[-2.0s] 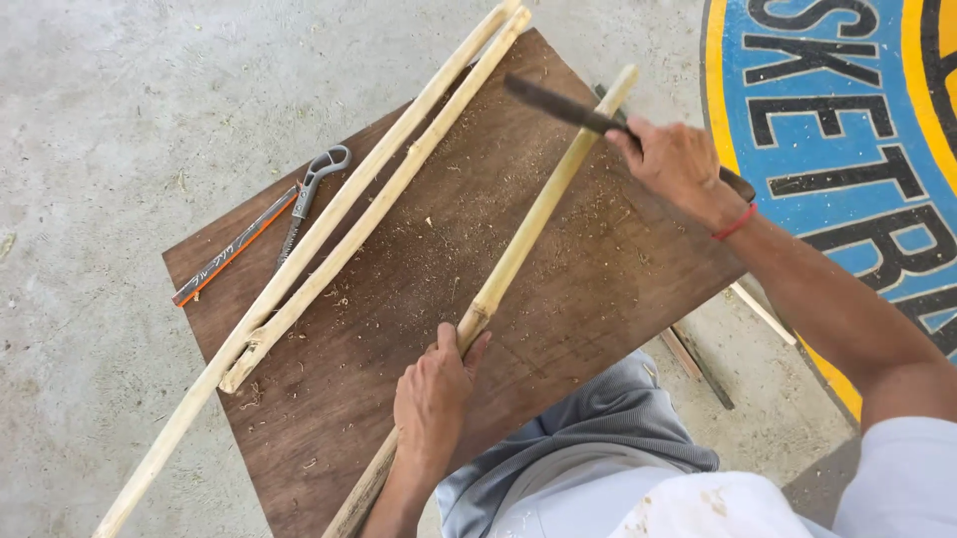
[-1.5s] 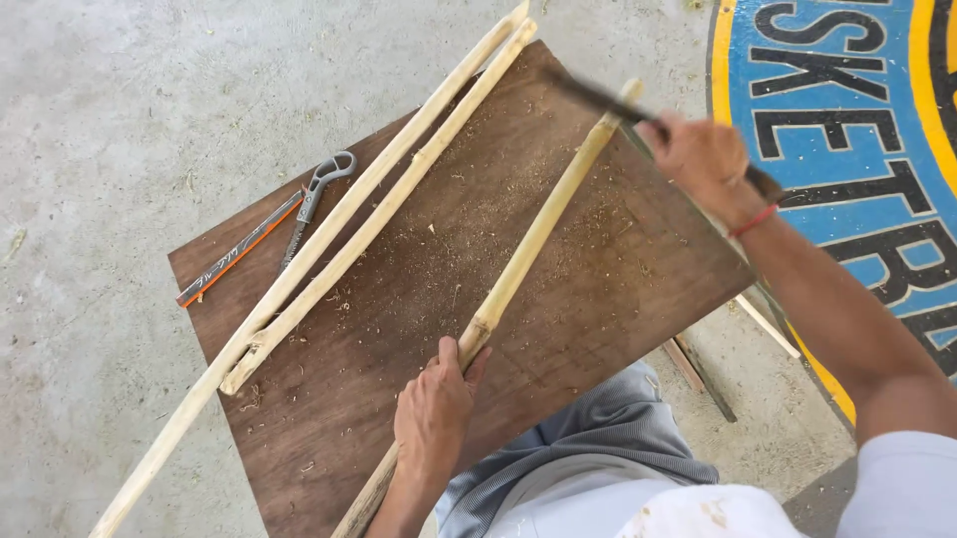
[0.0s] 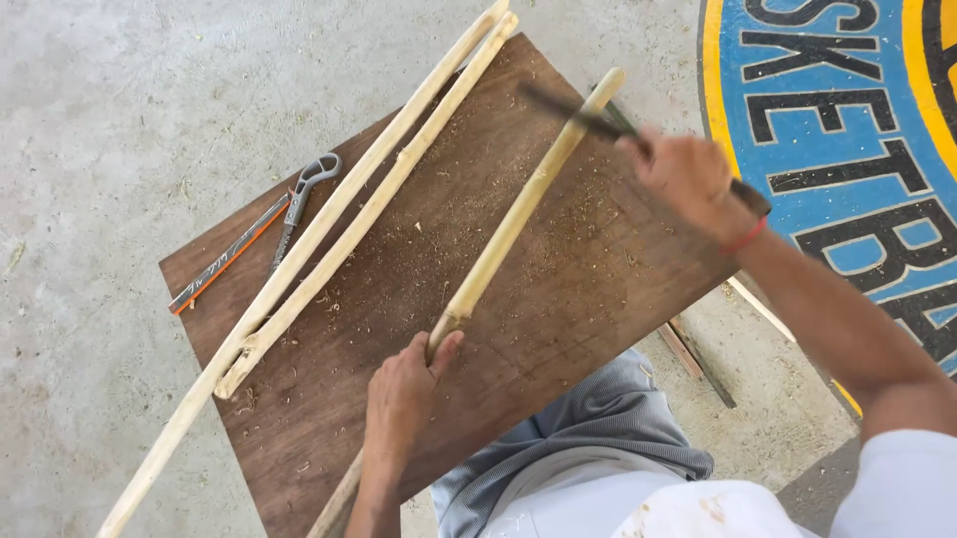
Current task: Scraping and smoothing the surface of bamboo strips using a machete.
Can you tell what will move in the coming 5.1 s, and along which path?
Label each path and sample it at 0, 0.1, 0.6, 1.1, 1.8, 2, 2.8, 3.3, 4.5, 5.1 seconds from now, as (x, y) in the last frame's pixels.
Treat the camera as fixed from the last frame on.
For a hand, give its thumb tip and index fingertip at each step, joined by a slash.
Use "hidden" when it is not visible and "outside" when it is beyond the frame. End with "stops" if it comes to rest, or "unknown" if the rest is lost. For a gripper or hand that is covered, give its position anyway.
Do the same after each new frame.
machete: (625, 139) (659, 97) (607, 159) (578, 195) (587, 176) (618, 144) (615, 130) (617, 118) (613, 141) (651, 107)
partly scraped bamboo stick: (453, 318) (450, 315) (454, 308) (456, 306) (440, 284) (437, 305) (437, 314) (436, 313) (456, 306) (458, 303)
left hand: (454, 337)/(432, 363) (448, 337)/(423, 362) (454, 336)/(426, 352) (457, 350)/(430, 355) (399, 373)/(373, 350) (392, 388)/(373, 389) (387, 403)/(368, 418) (390, 402)/(369, 413) (418, 383)/(391, 400) (416, 390)/(394, 404)
right hand: (623, 142)/(648, 150) (653, 109)/(678, 122) (606, 160)/(632, 165) (571, 213)/(602, 213) (594, 175)/(626, 180) (610, 164)/(635, 166) (613, 131)/(639, 137) (622, 119)/(650, 129) (622, 118)/(647, 136) (638, 138)/(658, 145)

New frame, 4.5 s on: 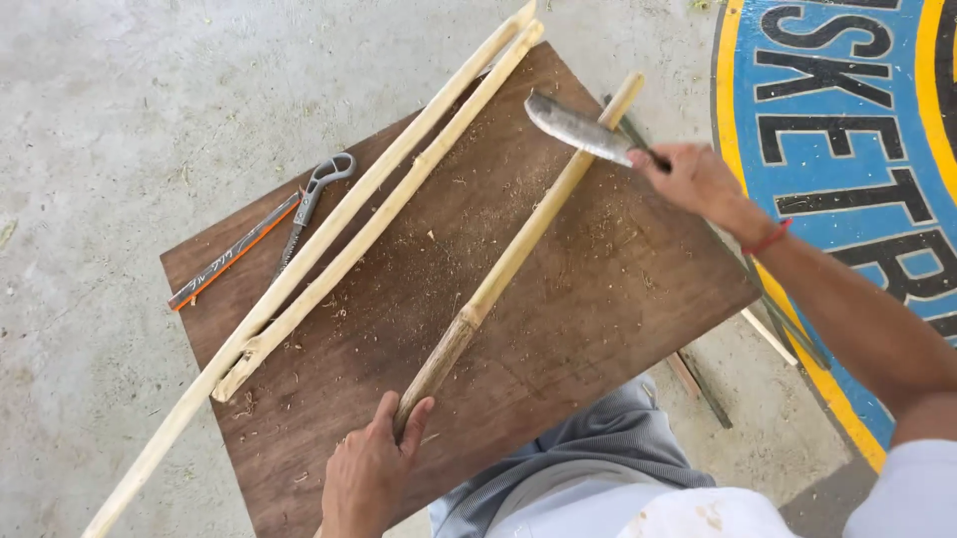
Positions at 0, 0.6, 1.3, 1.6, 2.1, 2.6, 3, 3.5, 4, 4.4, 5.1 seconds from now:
machete: (631, 155) (672, 123) (658, 146) (648, 176) (658, 169) (685, 129) (688, 133) (693, 135) (683, 124) (674, 157) (647, 169)
left hand: (428, 397)/(399, 413) (426, 404)/(401, 417) (442, 414)/(412, 426) (443, 415)/(411, 422) (436, 411)/(407, 426) (435, 406)/(403, 418) (439, 414)/(410, 408) (436, 414)/(407, 410) (435, 413)/(406, 405) stops
right hand: (643, 133)/(665, 152) (657, 154)/(675, 161) (664, 157)/(679, 182) (657, 164)/(667, 170) (668, 169)/(679, 170) (681, 141)/(695, 164) (682, 157)/(695, 182) (681, 153)/(698, 174) (676, 154)/(695, 181) (683, 157)/(697, 182) (657, 177)/(671, 195)

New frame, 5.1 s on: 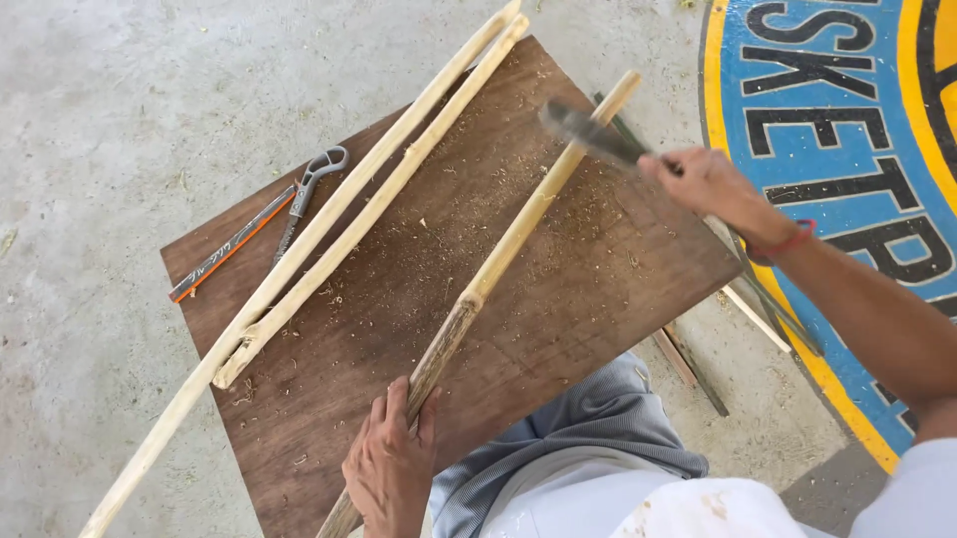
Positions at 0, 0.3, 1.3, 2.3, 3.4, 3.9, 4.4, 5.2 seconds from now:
machete: (637, 158) (669, 162) (568, 236) (645, 95) (635, 131) (617, 150) (636, 125) (582, 190)
partly scraped bamboo stick: (470, 300) (470, 302) (463, 286) (464, 283) stops
left hand: (432, 397)/(401, 384) (428, 397)/(395, 373) (438, 352)/(412, 366) (436, 353)/(412, 375) (431, 359)/(401, 348) stops
right hand: (646, 165)/(661, 184) (669, 161)/(690, 194) (584, 247)/(605, 245) (639, 106)/(664, 127) (619, 150)/(640, 174) (607, 169)/(627, 195) (625, 140)/(652, 151) (584, 199)/(616, 201)

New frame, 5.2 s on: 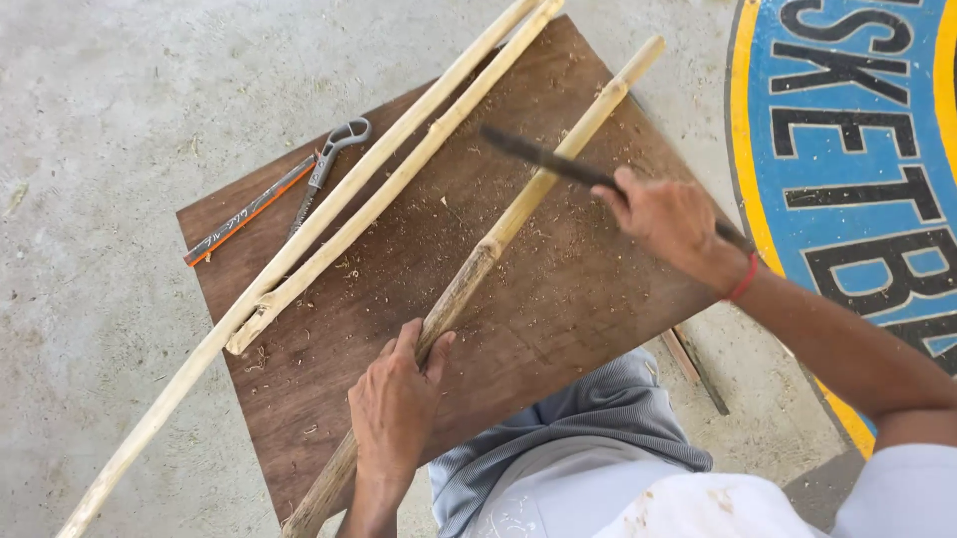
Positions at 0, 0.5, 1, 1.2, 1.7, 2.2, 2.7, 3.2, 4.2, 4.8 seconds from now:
machete: (601, 182) (602, 176) (599, 194) (624, 165) (584, 224) (604, 221) (619, 202) (690, 96) (677, 143) (671, 138)
partly scraped bamboo stick: (477, 263) (475, 260) (476, 260) (476, 264) (468, 268) (470, 259) (475, 265) (459, 287) (473, 298) (466, 290)
left hand: (447, 342)/(415, 331) (433, 351)/(412, 313) (424, 340)/(414, 301) (424, 347)/(412, 307) (413, 347)/(400, 306) (426, 347)/(403, 315) (431, 350)/(403, 323) (410, 379)/(383, 357) (429, 383)/(401, 354) (422, 384)/(395, 360)
right hand: (604, 191)/(635, 195) (605, 183)/(634, 186) (606, 198)/(637, 202) (624, 173)/(647, 179) (592, 223)/(617, 222) (609, 226)/(639, 226) (628, 198)/(655, 202) (686, 102)/(704, 129) (677, 140)/(693, 152) (666, 154)/(686, 166)

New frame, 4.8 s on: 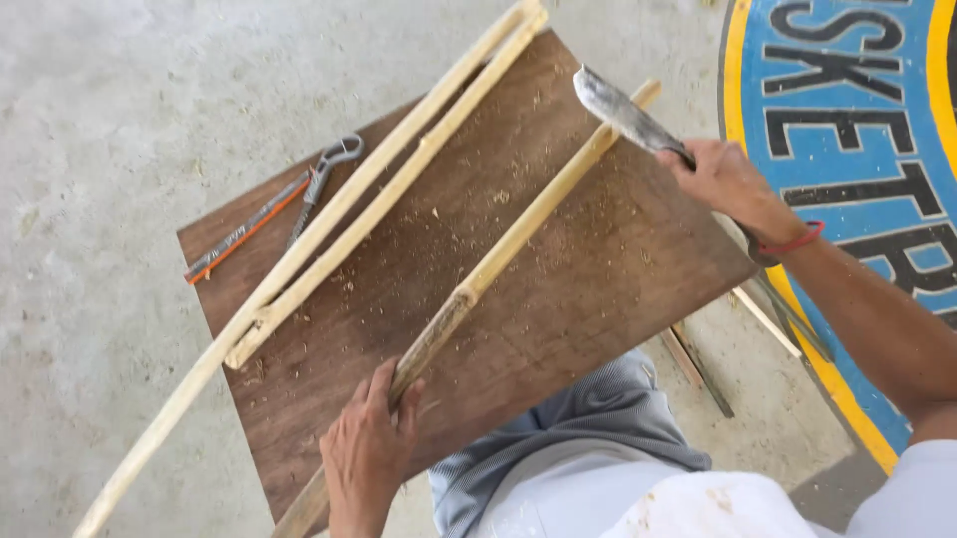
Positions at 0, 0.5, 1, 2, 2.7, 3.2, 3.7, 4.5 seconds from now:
machete: (665, 143) (686, 134) (596, 244) (674, 100) (587, 234) (625, 175) (672, 109) (673, 122)
partly scraped bamboo stick: (464, 296) (475, 300) (481, 298) (471, 288) (481, 291) (482, 313) (487, 301) (508, 290)
left hand: (420, 389)/(394, 365) (428, 393)/(400, 367) (434, 381)/(412, 377) (436, 364)/(400, 389) (436, 356)/(416, 363) (451, 370)/(421, 380) (452, 356)/(428, 366) (483, 358)/(462, 317)
right hand: (661, 159)/(681, 171) (668, 158)/(691, 180) (600, 256)/(624, 254) (671, 107)/(690, 132) (588, 242)/(613, 242) (618, 184)/(648, 195) (663, 117)/(689, 132) (656, 144)/(680, 150)

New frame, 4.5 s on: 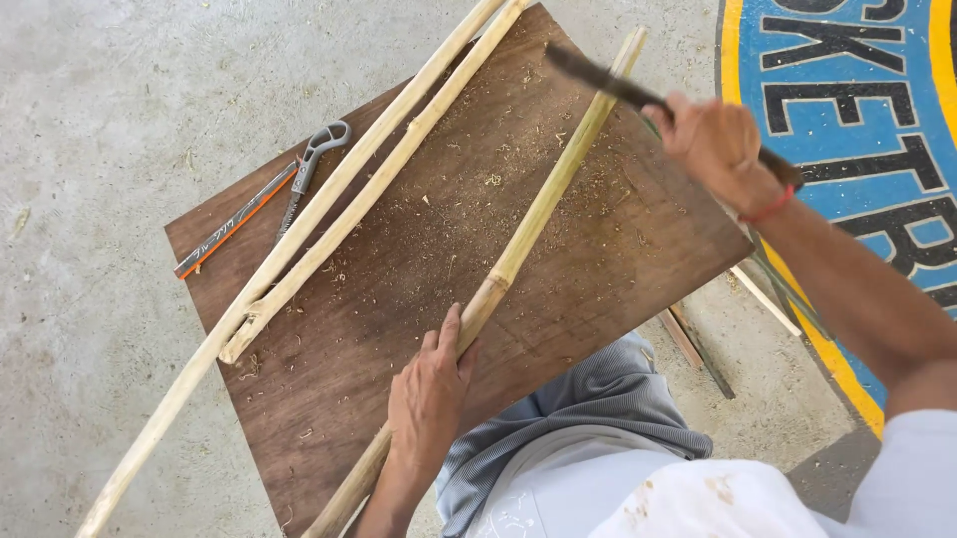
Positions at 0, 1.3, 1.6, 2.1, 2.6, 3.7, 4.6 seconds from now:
machete: (655, 106) (602, 194) (607, 190) (624, 176) (652, 173) (618, 194) (745, 155)
left hand: (472, 353)/(450, 314) (477, 340)/(452, 332) (475, 336)/(447, 352) (477, 336)/(446, 356) (473, 337)/(443, 363) (480, 347)/(453, 351) (478, 338)/(444, 320)
right hand: (638, 129)/(663, 134) (604, 203)/(635, 207) (602, 205)/(634, 210) (616, 197)/(647, 204) (638, 193)/(671, 194) (612, 209)/(642, 210) (723, 162)/(758, 165)

